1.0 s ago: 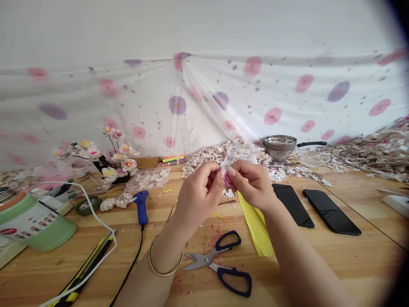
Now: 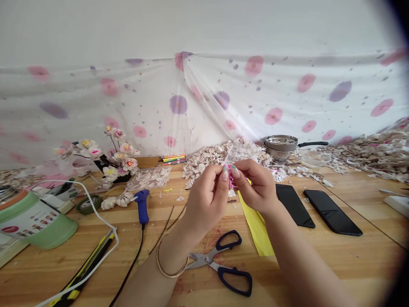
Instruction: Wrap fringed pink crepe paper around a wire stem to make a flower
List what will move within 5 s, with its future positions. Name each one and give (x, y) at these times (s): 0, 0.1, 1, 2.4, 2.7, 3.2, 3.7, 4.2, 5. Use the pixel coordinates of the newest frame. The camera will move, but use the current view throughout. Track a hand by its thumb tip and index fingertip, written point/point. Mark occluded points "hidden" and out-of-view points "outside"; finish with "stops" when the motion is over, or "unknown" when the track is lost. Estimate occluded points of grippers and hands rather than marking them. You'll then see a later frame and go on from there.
left hand: (228, 173)/(229, 180) (228, 174)/(230, 180) (224, 175)/(225, 184) (221, 172)/(222, 181) (223, 168)/(222, 180) (223, 170)/(221, 182) (229, 173)/(229, 184) (228, 174)/(228, 181) (229, 179)/(230, 187)
right hand: (231, 173)/(230, 178) (231, 174)/(229, 178) (237, 176)/(232, 175) (238, 166)/(238, 172) (233, 173)/(225, 173) (230, 176)/(221, 172) (229, 177)/(227, 177) (228, 175)/(227, 181) (234, 168)/(238, 195)

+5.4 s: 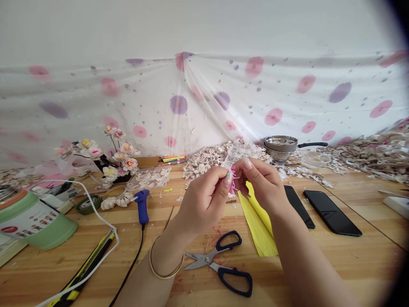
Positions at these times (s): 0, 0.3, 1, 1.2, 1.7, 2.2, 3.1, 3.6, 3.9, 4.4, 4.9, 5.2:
fringed pink crepe paper strip: (233, 182) (232, 179) (237, 181) (236, 181) (233, 180) (230, 179) (223, 160) (228, 180) (226, 183) (224, 187) (224, 183) (222, 182)
left hand: (230, 179)/(232, 184) (231, 180)/(232, 187) (233, 183)/(235, 188) (233, 180)/(234, 189) (234, 180)/(233, 188) (228, 177)/(231, 187) (225, 170)/(226, 175) (227, 170)/(229, 181) (227, 172)/(227, 186) (227, 173)/(225, 191) (225, 167)/(227, 183) (223, 166)/(225, 182)
right hand: (242, 160)/(236, 181) (240, 162)/(235, 174) (235, 167)/(238, 179) (235, 168)/(237, 175) (232, 170)/(234, 171) (233, 171)/(235, 174) (224, 174)/(231, 181) (228, 170)/(231, 181) (229, 175)/(234, 186) (230, 178)/(231, 183) (228, 182)/(229, 165) (226, 181)/(229, 166)

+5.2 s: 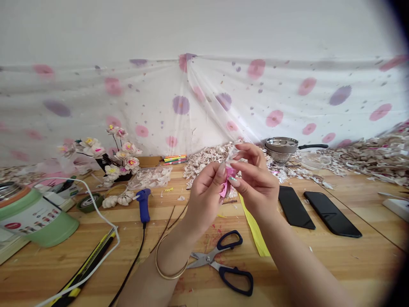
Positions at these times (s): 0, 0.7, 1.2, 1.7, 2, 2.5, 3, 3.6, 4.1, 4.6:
fringed pink crepe paper strip: (226, 181) (228, 186) (225, 183) (235, 171) (241, 178) (233, 185) (231, 191) (234, 200) (229, 206) (230, 197)
left hand: (227, 165)/(228, 181) (230, 168)/(235, 177) (238, 172)/(229, 189) (233, 167)/(231, 171) (228, 163)/(224, 160) (222, 161)/(221, 162) (228, 171)/(229, 171) (229, 168)/(231, 177) stops
right hand: (229, 180)/(233, 165) (230, 176)/(231, 166) (235, 172)/(231, 169) (233, 164)/(232, 162) (232, 160)/(231, 159) (232, 160)/(229, 165) (230, 170)/(234, 178) (233, 171)/(235, 176) (233, 175)/(231, 177) (231, 169)/(237, 182)

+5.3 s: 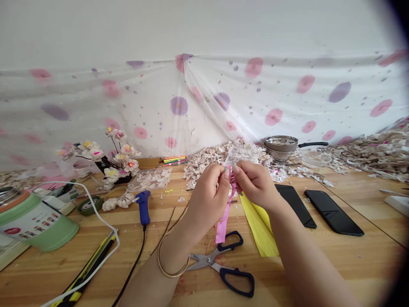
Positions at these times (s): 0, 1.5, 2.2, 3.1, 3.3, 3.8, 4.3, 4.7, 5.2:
fringed pink crepe paper strip: (228, 206) (237, 198) (236, 196) (237, 204) (238, 201) (237, 203) (235, 209) (235, 212) (238, 203)
left hand: (228, 170)/(228, 183) (231, 177)/(234, 186) (231, 175)/(235, 184) (232, 176)/(236, 185) (235, 179)/(239, 186) (233, 174)/(234, 185) (230, 175)/(232, 186) (229, 177)/(234, 184) (233, 180)/(237, 187)
right hand: (231, 167)/(241, 186) (233, 168)/(245, 187) (233, 172)/(240, 184) (237, 171)/(246, 188) stops

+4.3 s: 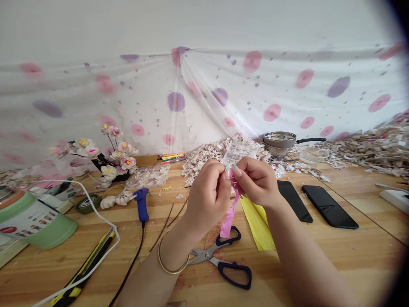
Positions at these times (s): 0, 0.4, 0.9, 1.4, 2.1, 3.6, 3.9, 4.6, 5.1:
fringed pink crepe paper strip: (232, 205) (232, 208) (235, 199) (235, 195) (235, 191) (230, 200) (226, 201) (230, 187) (224, 185)
left hand: (227, 171)/(229, 182) (226, 173)/(231, 180) (230, 176)/(234, 183) (230, 176)/(233, 183) (233, 173)/(233, 182) (229, 171)/(230, 182) (222, 165)/(221, 174) (227, 167)/(226, 176) (223, 167)/(225, 176)
right hand: (232, 169)/(240, 183) (236, 171)/(238, 181) (234, 170)/(243, 184) (241, 167)/(242, 177) (235, 172)/(239, 176) (236, 164)/(239, 179) (225, 181)/(227, 183) (229, 164)/(229, 173) (228, 172)/(230, 181)

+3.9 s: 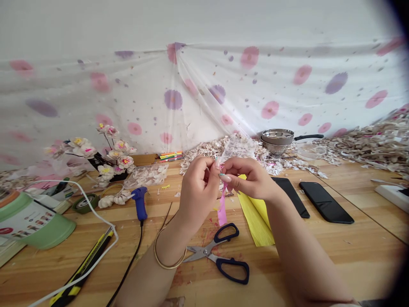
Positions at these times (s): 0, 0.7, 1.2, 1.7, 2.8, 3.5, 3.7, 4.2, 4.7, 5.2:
fringed pink crepe paper strip: (223, 198) (227, 184) (221, 182) (231, 209) (243, 205) (228, 217) (229, 206) (231, 196) (223, 202) (221, 204)
left hand: (219, 163)/(218, 172) (223, 165)/(223, 173) (220, 164)/(221, 173) (230, 170)/(229, 180) (230, 169)/(227, 184) (226, 168)/(227, 178) (226, 167)/(227, 177) (225, 168)/(224, 178) (223, 164)/(221, 178) (229, 171)/(225, 187)
right hand: (221, 178)/(224, 180) (226, 161)/(226, 170) (224, 169)/(226, 178) (231, 169)/(233, 175) (230, 172)/(233, 178) (223, 169)/(235, 182) (224, 166)/(230, 178) (226, 165)/(230, 174) (224, 173)/(228, 177) (228, 178)/(230, 182)

